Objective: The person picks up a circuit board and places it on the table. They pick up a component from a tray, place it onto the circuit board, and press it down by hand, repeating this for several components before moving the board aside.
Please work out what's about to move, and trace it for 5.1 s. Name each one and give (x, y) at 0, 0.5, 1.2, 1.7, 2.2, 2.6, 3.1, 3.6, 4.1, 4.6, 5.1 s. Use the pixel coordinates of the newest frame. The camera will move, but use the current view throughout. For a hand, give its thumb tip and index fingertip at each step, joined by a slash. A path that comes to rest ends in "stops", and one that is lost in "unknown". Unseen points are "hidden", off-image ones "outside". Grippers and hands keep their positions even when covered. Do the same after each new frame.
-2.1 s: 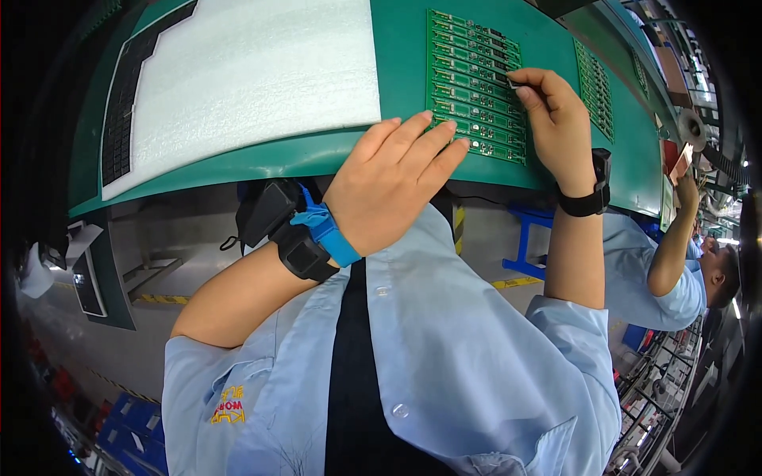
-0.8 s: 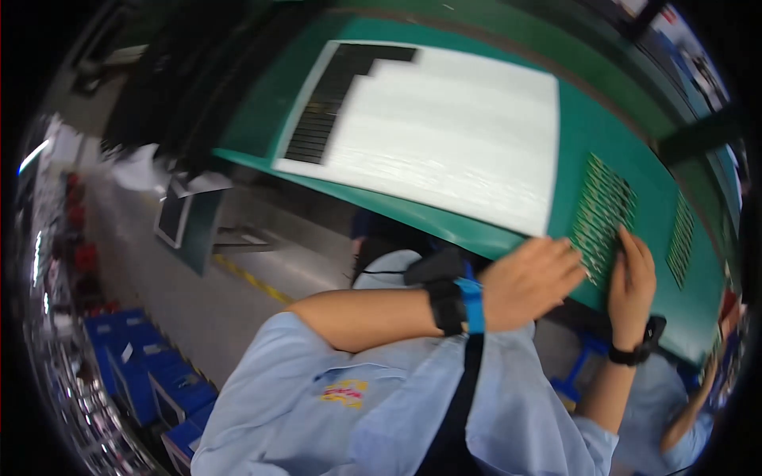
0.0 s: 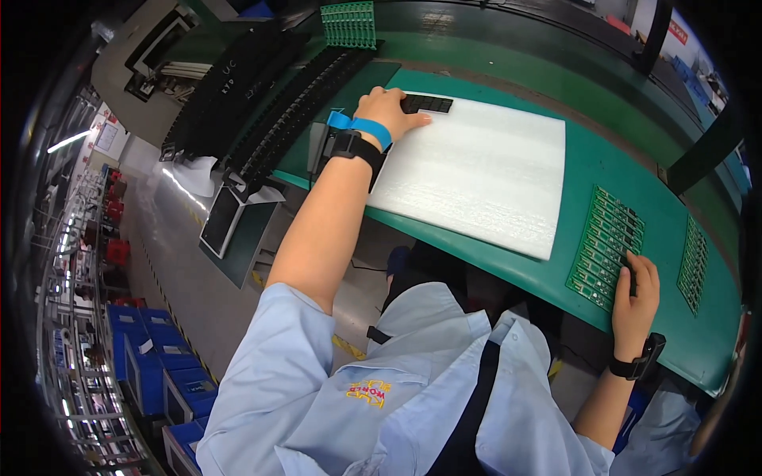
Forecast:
small black rectangular component with white sides: hidden hidden (507, 168) (572, 257) (587, 272) hidden hidden hidden hidden hidden hidden
small black rectangular component with white sides: hidden hidden (503, 177) (568, 266) hidden hidden hidden hidden hidden hidden hidden
left hand: (420, 112)/(400, 96) (410, 109)/(404, 108) (496, 155)/(510, 152) (567, 237)/(584, 248) (579, 253)/(583, 263) (577, 253)/(581, 259) (509, 229)/(520, 243) (471, 206)/(484, 206) (405, 205)/(416, 217) (373, 151)/(382, 178) (354, 141)/(359, 173)
right hand: (629, 270)/(631, 253) (627, 270)/(628, 256) (636, 282)/(638, 265) (577, 267)/(577, 247) (591, 273)/(588, 258) (605, 302)/(607, 286) (543, 274)/(545, 267) (547, 295)/(546, 290) (602, 306)/(604, 288) (646, 319)/(646, 303) (630, 330)/(629, 322)

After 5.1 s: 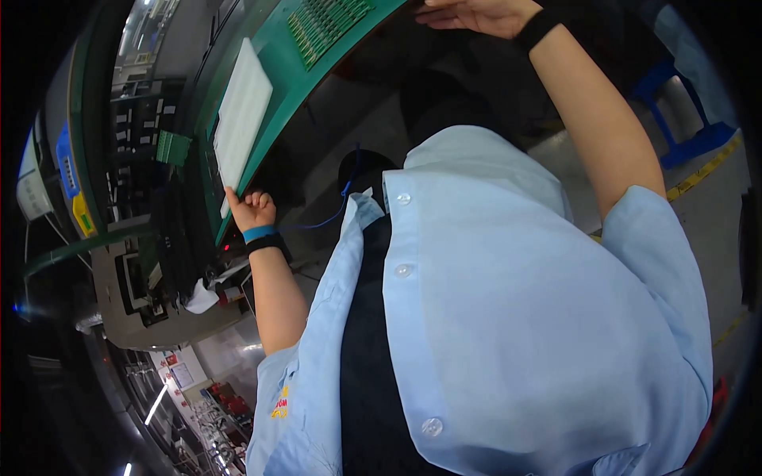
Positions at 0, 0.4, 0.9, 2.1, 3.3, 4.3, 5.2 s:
small black rectangular component with white sides: hidden hidden hidden hidden hidden (383, 149) (456, 129)
left hand: (221, 189)/(242, 197) (218, 199)/(241, 200) (334, 181)/(343, 178) (375, 138)/(383, 132) (345, 148)/(358, 134) (384, 149)/(391, 142) (359, 180)/(361, 175)
right hand: outside (530, 20)/(515, 17) (476, 97)/(473, 95) (389, 138)/(400, 136) (359, 149)/(361, 147) (389, 152)/(377, 148) (461, 135)/(450, 123)

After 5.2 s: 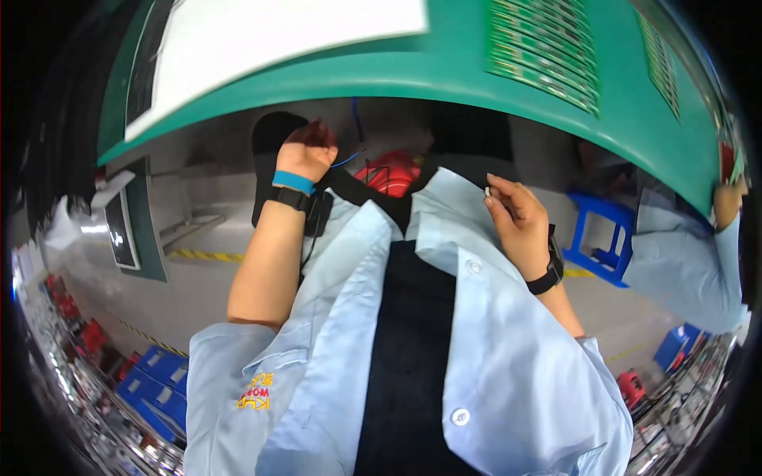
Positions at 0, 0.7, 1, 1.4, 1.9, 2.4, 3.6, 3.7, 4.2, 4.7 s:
small black rectangular component with white sides: (488, 192) (640, 155) (607, 56) (576, 46) (577, 38) (577, 44) hidden hidden hidden (583, 48)
small black rectangular component with white sides: hidden hidden hidden hidden hidden hidden hidden outside outside (553, 150)
left hand: (309, 124)/(314, 119) (357, 116)/(365, 114) (340, 111)/(353, 112) (324, 113)/(338, 111) (327, 110)/(342, 110) (342, 116)/(351, 115) outside outside outside (548, 148)/(536, 86)
right hand: (488, 201)/(487, 182) (622, 165)/(625, 146) (609, 69)/(605, 56) (581, 64)/(579, 53) (585, 61)/(579, 45) (584, 57)/(583, 48) (605, 53)/(598, 40) (600, 51)/(594, 39) (624, 60)/(618, 44) (556, 167)/(551, 124)

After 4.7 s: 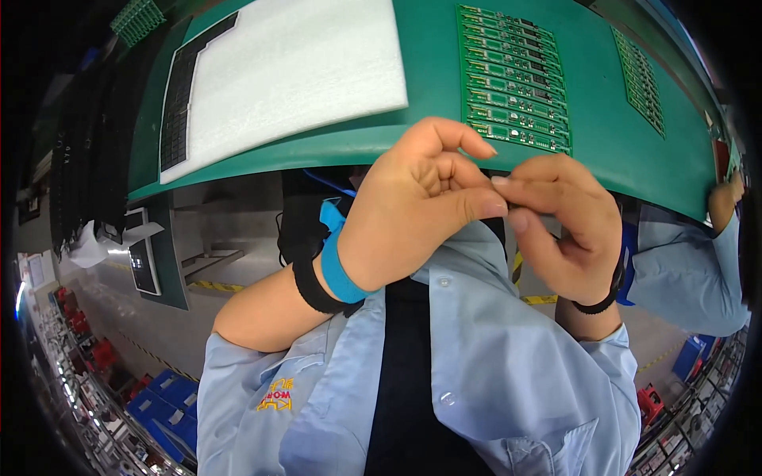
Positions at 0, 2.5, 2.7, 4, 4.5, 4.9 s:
small black rectangular component with white sides: (505, 200) (546, 105) (546, 102) hidden hidden hidden
small black rectangular component with white sides: hidden hidden hidden hidden (202, 54) (350, 76)
small black rectangular component with white sides: hidden hidden hidden hidden (203, 61) (350, 101)
left hand: (499, 199)/(489, 144) (494, 169)/(505, 116) unknown
right hand: (512, 212)/(499, 179) (559, 112)/(553, 99) (566, 117)/(551, 100) (567, 100)/(560, 89) (571, 99)/(564, 91) (582, 131)/(579, 114)

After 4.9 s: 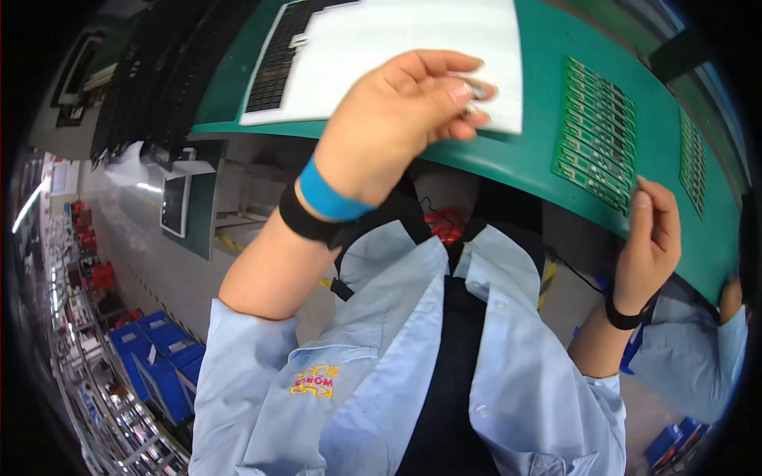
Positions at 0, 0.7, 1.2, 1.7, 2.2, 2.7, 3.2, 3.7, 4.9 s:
small black rectangular component with white sides: (475, 89) (575, 206) (629, 181) (612, 177) (614, 176) (614, 176) (614, 176) hidden hidden
small black rectangular component with white sides: (469, 109) (553, 220) hidden hidden hidden hidden hidden (557, 227) (576, 233)
left hand: (460, 75)/(475, 62) (560, 202)/(566, 177) (533, 222)/(558, 174) stops
right hand: (635, 192)/(635, 177) (581, 214)/(576, 191) (634, 190)/(632, 175) (618, 183)/(619, 173) (619, 182)/(621, 173) (618, 182)/(622, 172) (622, 196)/(616, 178) (580, 245)/(592, 215) (568, 242)/(580, 225)

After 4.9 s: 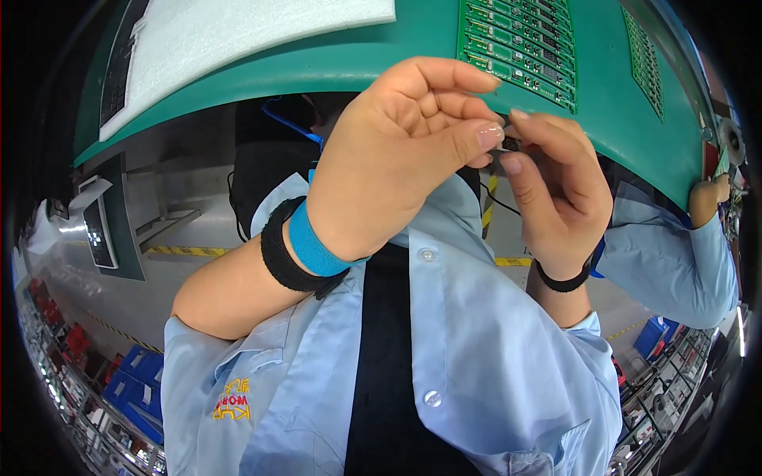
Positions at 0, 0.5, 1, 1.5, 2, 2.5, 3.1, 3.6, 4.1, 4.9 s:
small black rectangular component with white sides: (508, 143) (505, 153) (509, 161) (541, 113) (561, 79) (547, 86) (543, 86) (542, 85) (543, 86) (550, 89)
left hand: (487, 129)/(485, 80) (489, 135)/(492, 83) (501, 143)/(507, 113) (497, 161)/(492, 78) (467, 90)/(497, 43) (451, 77)/(472, 44) (443, 77)/(466, 44) (442, 74)/(467, 41) (443, 76)/(467, 41) (447, 75)/(473, 42)
right hand: (500, 157)/(512, 132) (488, 170)/(492, 131) (479, 176)/(505, 138) (500, 178)/(504, 145) (568, 92)/(568, 77) (555, 100)/(554, 84) (550, 99)/(552, 88) (549, 97)/(554, 88) (552, 99)/(558, 91) (558, 100)/(567, 95)

